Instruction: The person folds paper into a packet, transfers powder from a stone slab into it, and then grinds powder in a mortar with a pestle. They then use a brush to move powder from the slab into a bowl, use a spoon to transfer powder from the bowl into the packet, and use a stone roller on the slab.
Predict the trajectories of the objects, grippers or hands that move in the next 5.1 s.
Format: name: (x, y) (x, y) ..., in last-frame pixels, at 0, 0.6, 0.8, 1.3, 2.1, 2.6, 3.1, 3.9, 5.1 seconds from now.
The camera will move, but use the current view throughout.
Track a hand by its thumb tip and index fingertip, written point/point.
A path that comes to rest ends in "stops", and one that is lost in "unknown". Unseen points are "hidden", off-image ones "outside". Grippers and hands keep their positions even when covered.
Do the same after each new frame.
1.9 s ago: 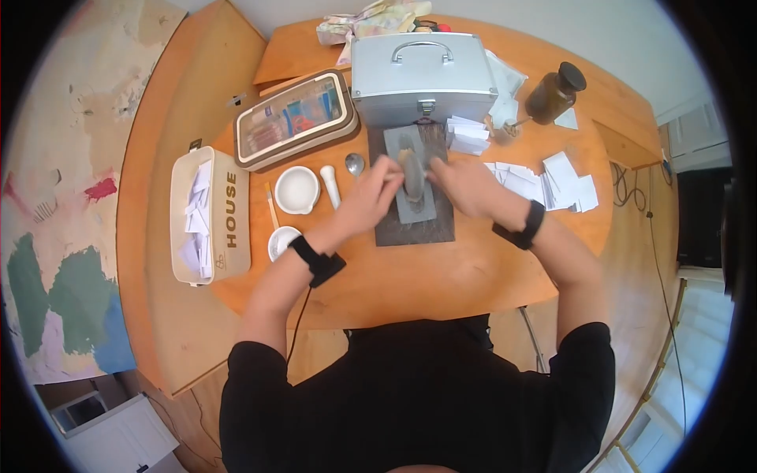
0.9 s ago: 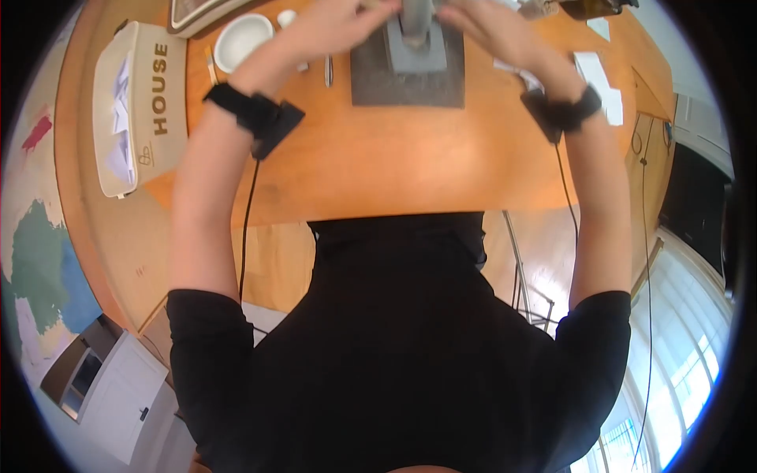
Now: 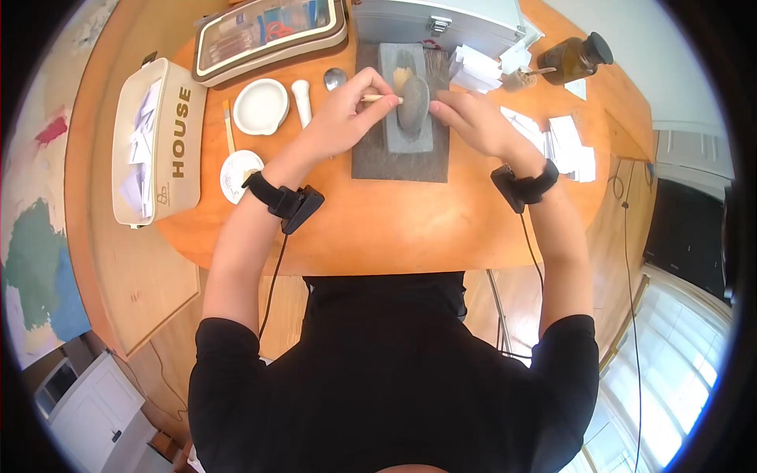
stone roller wheel with wooden axle: (413, 104) (407, 85) (408, 96) (416, 155) (416, 155) (416, 155) (416, 151) (418, 187) (410, 175)
gray grooved stone slab: (406, 99) (406, 99) (405, 112) (401, 163) (411, 164) stops
dark rectangular base board: (401, 114) (399, 112) (401, 124) (399, 169) (404, 169) (402, 166) stops
left hand: (394, 98)/(386, 95) (348, 133)/(350, 154) (347, 147)/(350, 169) (344, 194)/(344, 202) (358, 203)/(359, 210) (362, 202)/(360, 214) (372, 146)/(371, 138) (391, 199)/(386, 197) (389, 176)/(379, 175)
right hand: (432, 105)/(441, 111) (447, 138)/(458, 161) (448, 150)/(457, 171) (478, 155)/(475, 151) (430, 115)/(430, 120) (419, 109)/(417, 99) (446, 155)/(446, 151) (443, 189)/(441, 188) (436, 173)/(437, 172)

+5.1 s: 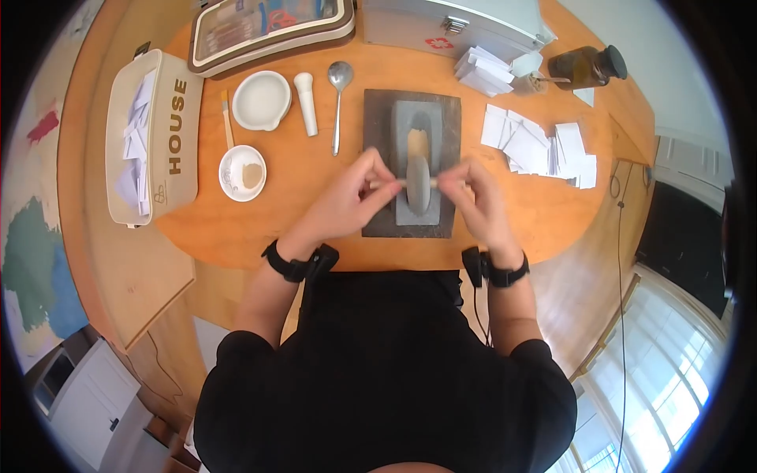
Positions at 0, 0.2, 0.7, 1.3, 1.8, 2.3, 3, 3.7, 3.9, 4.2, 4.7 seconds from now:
stone roller wheel with wooden axle: (418, 183) (425, 135) (426, 135) (424, 143) (420, 156) (418, 148) (420, 140) (431, 193) (430, 167) (430, 174) (427, 163)
left hand: (396, 182)/(385, 180) (403, 138)/(392, 139) (402, 134)/(394, 134) (401, 140)/(396, 136) (401, 160)/(401, 157) (399, 150)/(400, 150) (401, 141)/(400, 143) (396, 206)/(394, 199) (396, 175)/(394, 166) (392, 174)/(389, 169) (394, 164)/(393, 160)
right hand: (443, 181)/(443, 180) (447, 137)/(447, 139) (447, 139)/(450, 142) (449, 147)/(450, 147) (453, 160)/(453, 160) (451, 155)/(453, 155) (449, 144)/(450, 146) (455, 196)/(451, 193) (451, 168)/(451, 166) (452, 180)/(454, 177) (455, 169)/(457, 169)

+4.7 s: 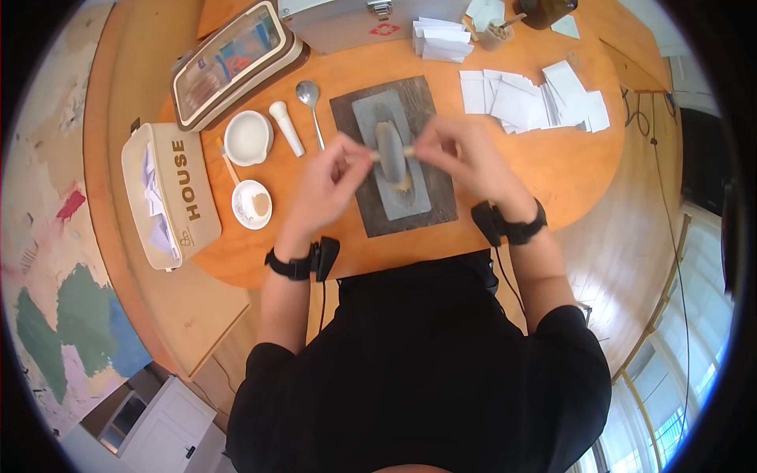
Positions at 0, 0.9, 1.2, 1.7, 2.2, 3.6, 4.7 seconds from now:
stone roller wheel with wooden axle: (392, 154) (382, 128) (396, 187) (387, 158) (383, 149) (383, 149) (387, 154)
small wooden-handled brush: (228, 164) (228, 164) (228, 164) (228, 164) (226, 161) (396, 175) (415, 104)
left hand: (366, 163)/(365, 160) (361, 135)/(360, 138) (373, 198)/(372, 197) (300, 157)/(294, 156) (225, 159)/(220, 165) (370, 177)/(384, 182) (362, 163)/(362, 161)
right hand: (421, 151)/(426, 150) (411, 121)/(415, 126) (424, 179)/(427, 182) (416, 144)/(423, 146) (447, 136)/(442, 132) (392, 198)/(387, 187) (424, 84)/(413, 94)

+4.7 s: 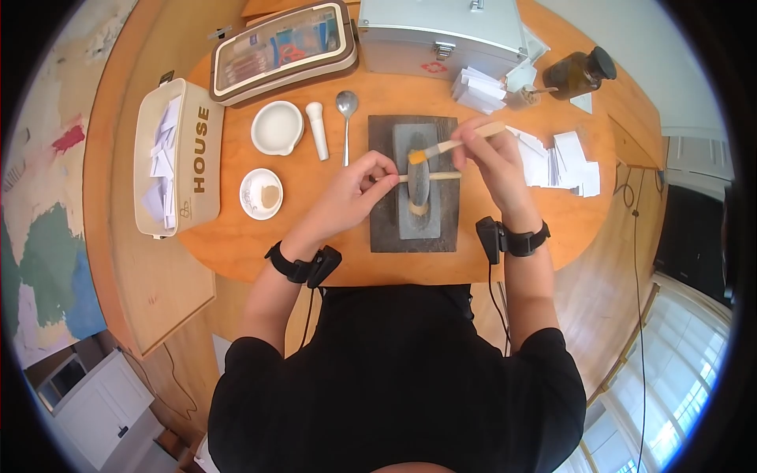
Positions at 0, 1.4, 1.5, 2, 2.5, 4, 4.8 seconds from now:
stone roller wheel with wooden axle: (419, 179) (418, 195) (417, 198) (417, 201) (414, 201) (407, 200) (408, 197)
small wooden-handled brush: (457, 142) (484, 171) (472, 180) (454, 149) (459, 149) (475, 180) (472, 181)
left hand: (394, 181)/(392, 180) (400, 201)/(398, 207) (398, 204)/(398, 209) (397, 209)/(397, 212) (397, 206)/(397, 210) (380, 196)/(398, 199) unknown
right hand: (472, 128)/(459, 134) (500, 166)/(480, 167) (488, 167)/(467, 176) (466, 136)/(454, 145) (473, 138)/(458, 143) (482, 180)/(464, 179) (483, 178)/(463, 177)

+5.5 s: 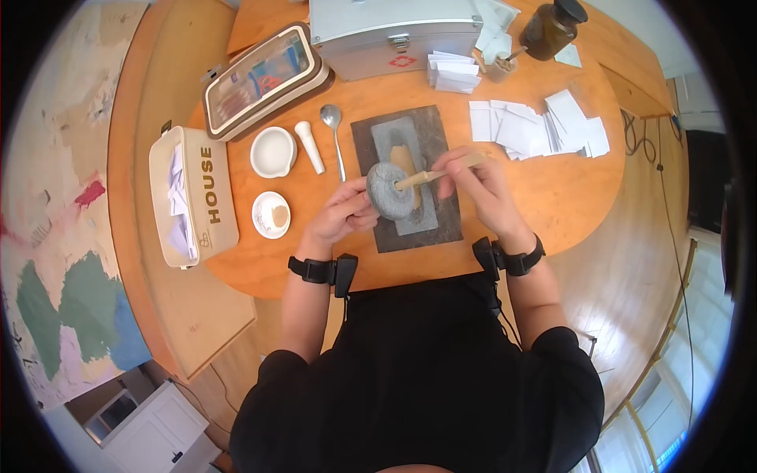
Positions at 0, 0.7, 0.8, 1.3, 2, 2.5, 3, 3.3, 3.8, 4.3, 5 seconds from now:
stone roller wheel with wooden axle: (390, 190) (337, 222) (336, 224) (331, 223) (336, 221) (335, 223) (335, 226) (338, 224) (330, 208) stops
small wooden-handled brush: (445, 171) (461, 174) (447, 171) (412, 176) (395, 167) (404, 176) (436, 176) (417, 160) (411, 170) (409, 178) (410, 171)
left hand: (367, 192)/(388, 190) (315, 227)/(339, 215) (313, 229)/(336, 217) (309, 228)/(331, 217) (316, 226)/(334, 224) (313, 228)/(336, 218) (314, 231)/(334, 221) (318, 228)/(339, 217) (311, 216)/(328, 206) (308, 218)/(327, 207) (305, 221)/(324, 210)
right hand: (455, 163)/(438, 168) (474, 179)/(469, 173) (453, 177)/(450, 171) (410, 182)/(401, 172) (397, 173)/(390, 167) (407, 187)/(400, 176) (439, 171)/(431, 180) (415, 147)/(419, 161) (409, 163)/(413, 176) (400, 174)/(408, 180) (405, 158)/(409, 176)

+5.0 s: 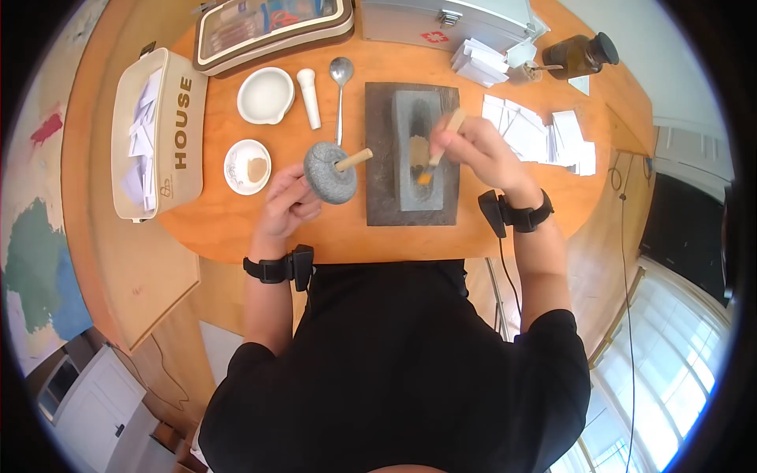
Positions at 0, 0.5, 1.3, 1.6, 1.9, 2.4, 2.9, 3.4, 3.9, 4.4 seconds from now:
small wooden-handled brush: (441, 147) (437, 133) (430, 133) (437, 120) (438, 123) (451, 112) (430, 141) (447, 159) (442, 184) (453, 196)
right hand: (441, 133)/(437, 151) (437, 124)/(429, 144) (426, 126)/(426, 138) (436, 108)/(433, 125) (436, 110)/(434, 126) (450, 105)/(447, 109) (431, 145)/(430, 145) (447, 155)/(441, 154) (444, 179)/(440, 185) (456, 195)/(448, 194)

